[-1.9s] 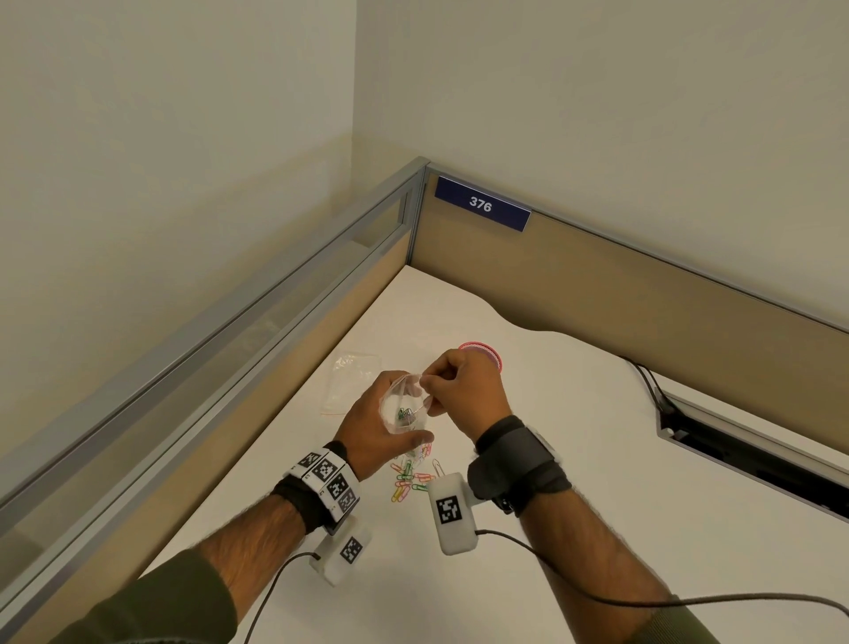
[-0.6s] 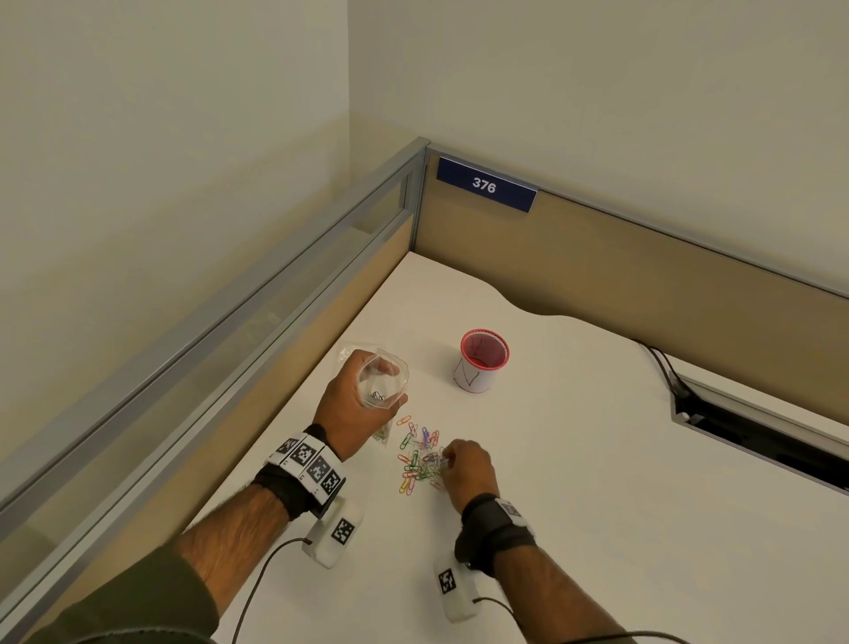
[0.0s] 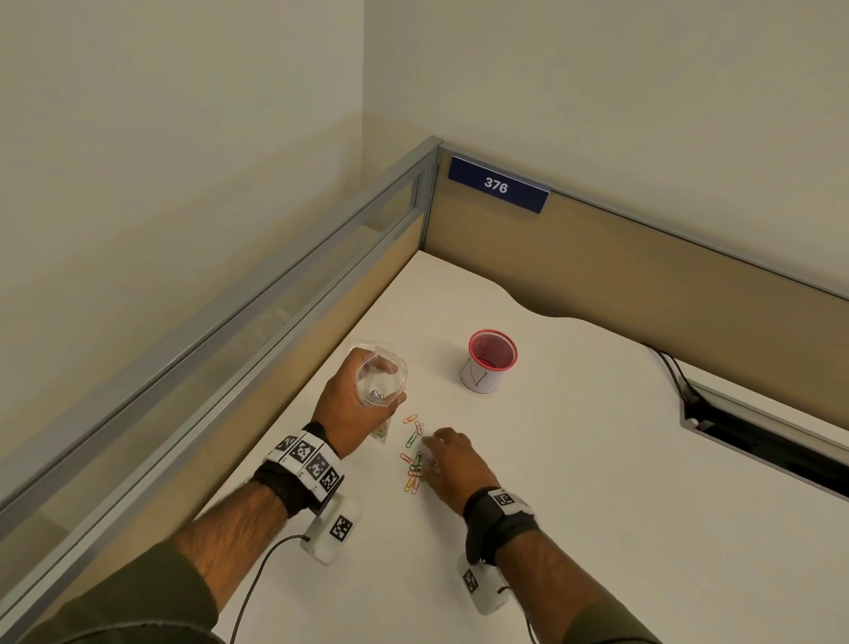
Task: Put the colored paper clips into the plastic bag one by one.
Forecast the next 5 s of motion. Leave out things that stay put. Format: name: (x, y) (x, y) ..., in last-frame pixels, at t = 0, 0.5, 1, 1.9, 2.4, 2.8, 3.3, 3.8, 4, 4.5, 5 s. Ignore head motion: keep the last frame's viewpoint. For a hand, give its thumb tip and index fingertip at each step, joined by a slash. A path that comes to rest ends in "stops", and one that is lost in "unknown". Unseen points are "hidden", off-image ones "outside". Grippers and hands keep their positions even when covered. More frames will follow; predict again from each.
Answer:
clear plastic zip bag: (381, 386) (385, 386) (390, 385) (410, 395) (389, 387) (380, 385) (363, 381) (383, 387) (384, 387) (390, 387) (404, 391)
bunch of colored paper clips: (418, 459) (438, 462) (438, 467) (439, 466) (439, 466) (427, 460) (414, 461) (432, 478) (447, 474) (426, 473) (437, 479)
left hand: (403, 396)/(386, 370) (406, 396)/(390, 372) (409, 399)/(395, 373) (433, 404)/(418, 373) (411, 400)/(396, 374) (402, 398)/(386, 372) (386, 394)/(370, 367) (405, 398)/(388, 372) (407, 399)/(391, 373) (411, 397)/(396, 371) (423, 402)/(409, 376)
right hand: (421, 468)/(422, 441) (435, 469)/(445, 438) (453, 455)/(451, 454) (414, 374)/(409, 371) (475, 443)/(473, 430) (438, 461)/(436, 444) (431, 473)/(410, 450) (442, 480)/(434, 476) (456, 489)/(467, 454) (443, 469)/(445, 466) (469, 393)/(468, 390)

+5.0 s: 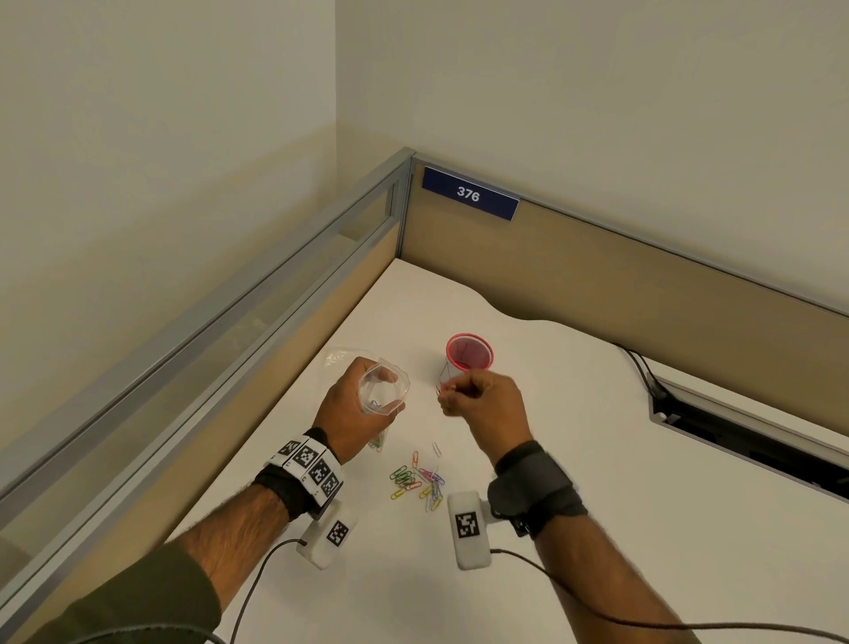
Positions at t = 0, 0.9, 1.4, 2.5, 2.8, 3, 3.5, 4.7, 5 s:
clear plastic zip bag: (382, 396) (372, 393) (357, 387) (368, 388) (370, 388) (374, 389) (387, 395) (380, 386) (382, 387)
bunch of colored paper clips: (418, 481) (418, 481) (398, 479) (418, 482) stops
left hand: (401, 405)/(386, 380) (391, 405)/(376, 378) (378, 398)/(362, 372) (388, 399)/(372, 374) (389, 399)/(374, 375) (393, 400)/(378, 375) (408, 405)/(393, 376) (400, 396)/(384, 376) (401, 397)/(386, 375)
right hand: (445, 395)/(444, 392) (450, 414)/(443, 404) (404, 472)/(399, 459) (429, 482)/(421, 478) (437, 465)/(434, 463) (444, 440)/(442, 437) (394, 367)/(393, 362) (453, 474)/(450, 469) (435, 464)/(432, 456)

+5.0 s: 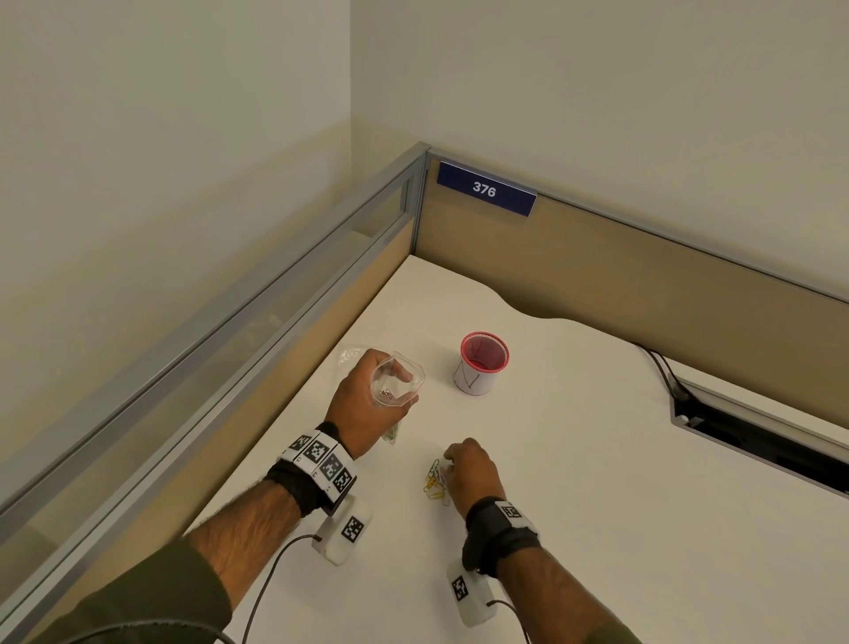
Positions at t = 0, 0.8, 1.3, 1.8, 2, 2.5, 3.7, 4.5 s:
clear plastic zip bag: (395, 386) (398, 391) (391, 388) (405, 391) (406, 393) (410, 396) (395, 389) (396, 391)
right hand: (448, 463)/(445, 455) (443, 508)/(430, 480) (456, 474)/(449, 472) (452, 385)/(450, 380) (416, 365)/(416, 360) (435, 358)/(427, 353) (451, 485)/(445, 480) (445, 483)/(446, 481)

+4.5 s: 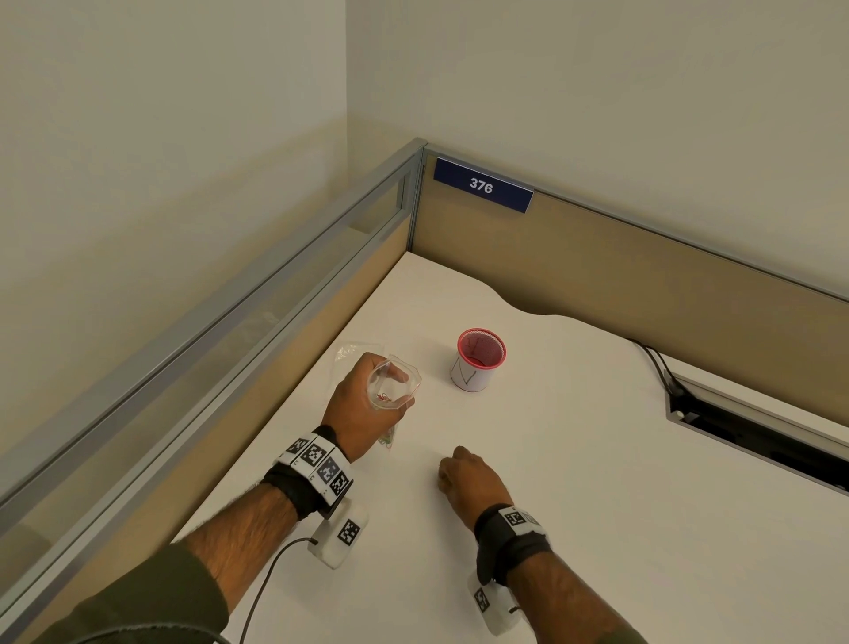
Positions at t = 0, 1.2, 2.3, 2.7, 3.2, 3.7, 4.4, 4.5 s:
left hand: (409, 399)/(396, 378) (417, 399)/(402, 376) (413, 402)/(400, 378) (411, 401)/(397, 378) (413, 400)/(399, 376) (428, 400)/(410, 374) (403, 402)/(389, 379) (404, 403)/(390, 381)
right hand: (443, 479)/(443, 477) (470, 432)/(464, 430) (452, 485)/(461, 474) (461, 472)/(461, 472) (464, 450)/(466, 454) (427, 362)/(427, 362) (462, 482)/(462, 483) (454, 477)/(454, 484)

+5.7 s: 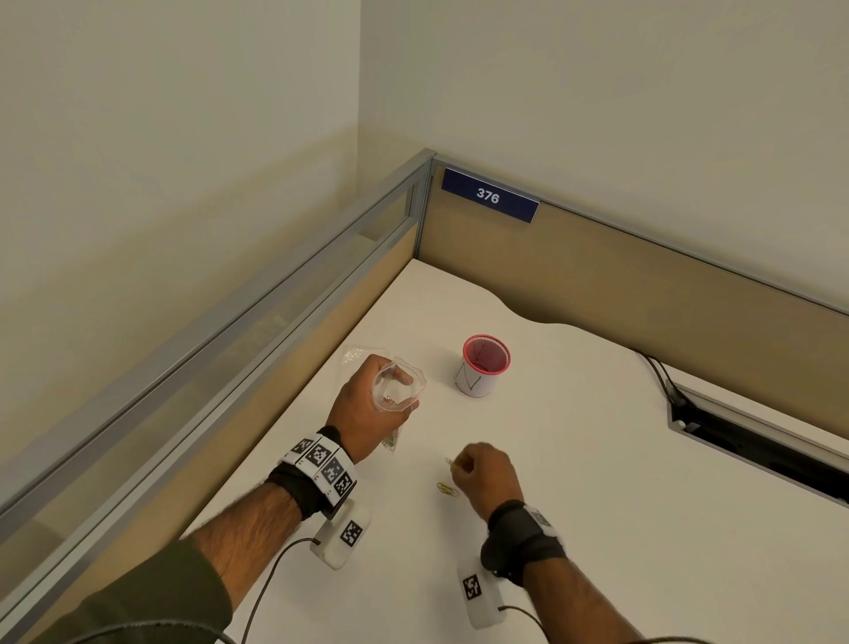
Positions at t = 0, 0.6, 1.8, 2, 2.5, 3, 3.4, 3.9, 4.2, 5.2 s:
left hand: (415, 403)/(400, 380) (431, 408)/(416, 377) (418, 402)/(406, 379) (419, 402)/(405, 378) (421, 403)/(408, 381) (425, 407)/(411, 381) (427, 405)/(412, 379) (416, 404)/(404, 381) (416, 403)/(402, 379) (430, 398)/(417, 367)
right hand: (455, 466)/(458, 473) (421, 376)/(416, 371) (447, 498)/(456, 482) (448, 499)/(455, 484) (450, 493)/(449, 485) (458, 372)/(455, 369) (448, 368)/(442, 360) (447, 494)/(438, 493) (445, 484)/(446, 483) (414, 379)/(415, 368)

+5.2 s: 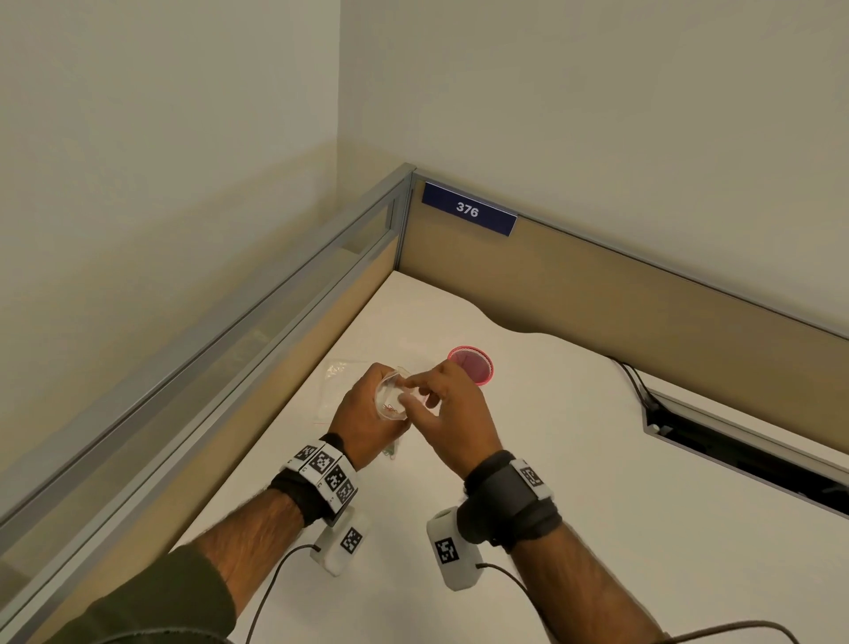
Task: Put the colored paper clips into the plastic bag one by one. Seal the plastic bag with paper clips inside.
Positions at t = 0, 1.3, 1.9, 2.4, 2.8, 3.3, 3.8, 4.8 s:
clear plastic zip bag: (393, 400) (426, 398) (420, 393) (435, 403) (432, 414) (440, 415) (441, 419) (436, 407)
bunch of colored paper clips: hidden (424, 416) (420, 413) (442, 421) (436, 430) (444, 431) (445, 435) (439, 421)
left hand: (417, 412)/(403, 381) (407, 372)/(408, 377) (400, 362)/(407, 366) (423, 386)/(413, 361) (435, 391)/(434, 385) (438, 394)/(437, 387) (437, 394)/(437, 390) (413, 378)/(411, 377)
right hand: (402, 394)/(403, 383) (464, 392)/(469, 362) (462, 384)/(459, 382) (462, 380)/(461, 382) (451, 387)/(448, 386) (451, 393)/(449, 392) (452, 393)/(451, 394) (473, 390)/(473, 389)

